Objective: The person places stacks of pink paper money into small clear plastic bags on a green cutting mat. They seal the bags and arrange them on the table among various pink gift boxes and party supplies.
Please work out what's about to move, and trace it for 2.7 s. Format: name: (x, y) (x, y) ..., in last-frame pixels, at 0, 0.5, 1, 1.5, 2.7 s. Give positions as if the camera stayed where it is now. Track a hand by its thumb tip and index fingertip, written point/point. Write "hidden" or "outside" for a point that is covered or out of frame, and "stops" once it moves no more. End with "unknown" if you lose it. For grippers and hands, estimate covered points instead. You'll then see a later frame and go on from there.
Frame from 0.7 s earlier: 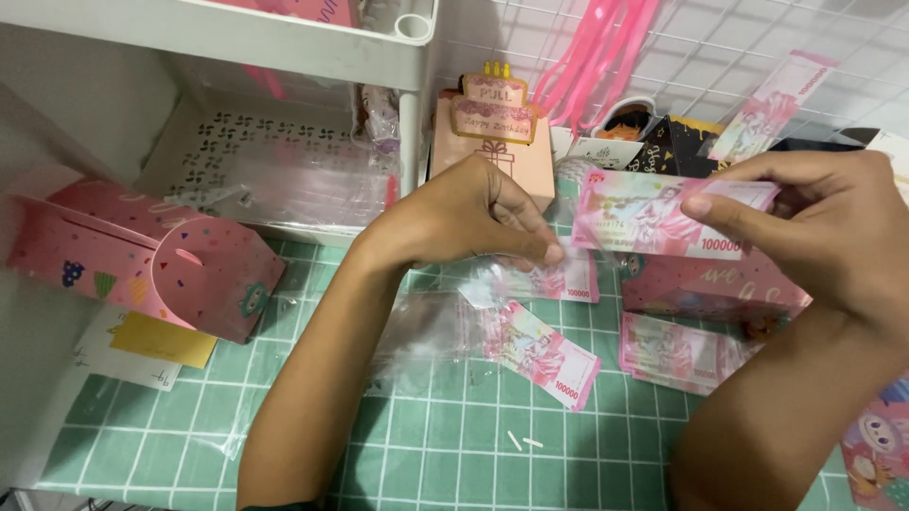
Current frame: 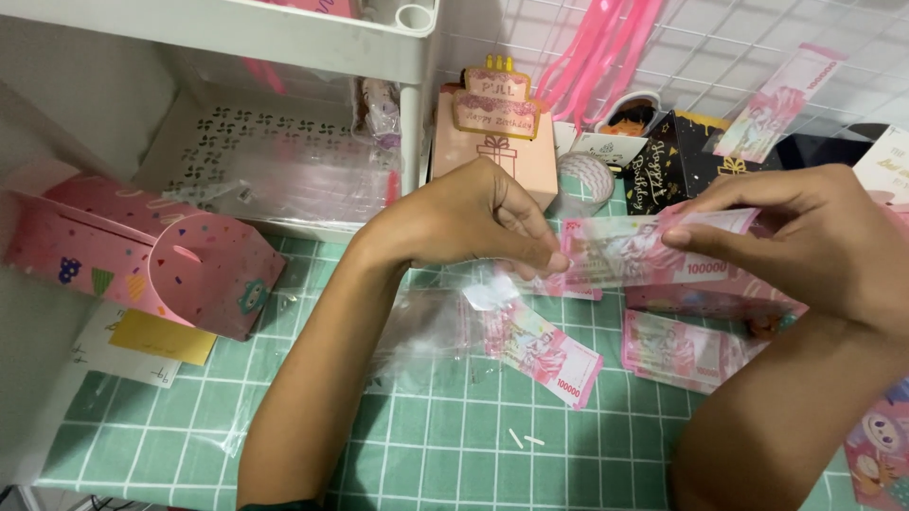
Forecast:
pink paper money: (656, 248) (635, 263) (618, 234) (585, 234) (506, 258)
small clear plastic bag: (518, 278) (522, 281) (519, 269) (513, 261) (503, 262)
left hand: (562, 267)/(561, 265) (572, 274)/(552, 279) (568, 268)/(559, 264) (570, 252)/(496, 220) (581, 263)/(575, 260)
right hand: (674, 238)/(672, 231) (645, 254)/(647, 256) (672, 233)/(704, 241) (668, 221)/(662, 218) (579, 255)/(574, 249)

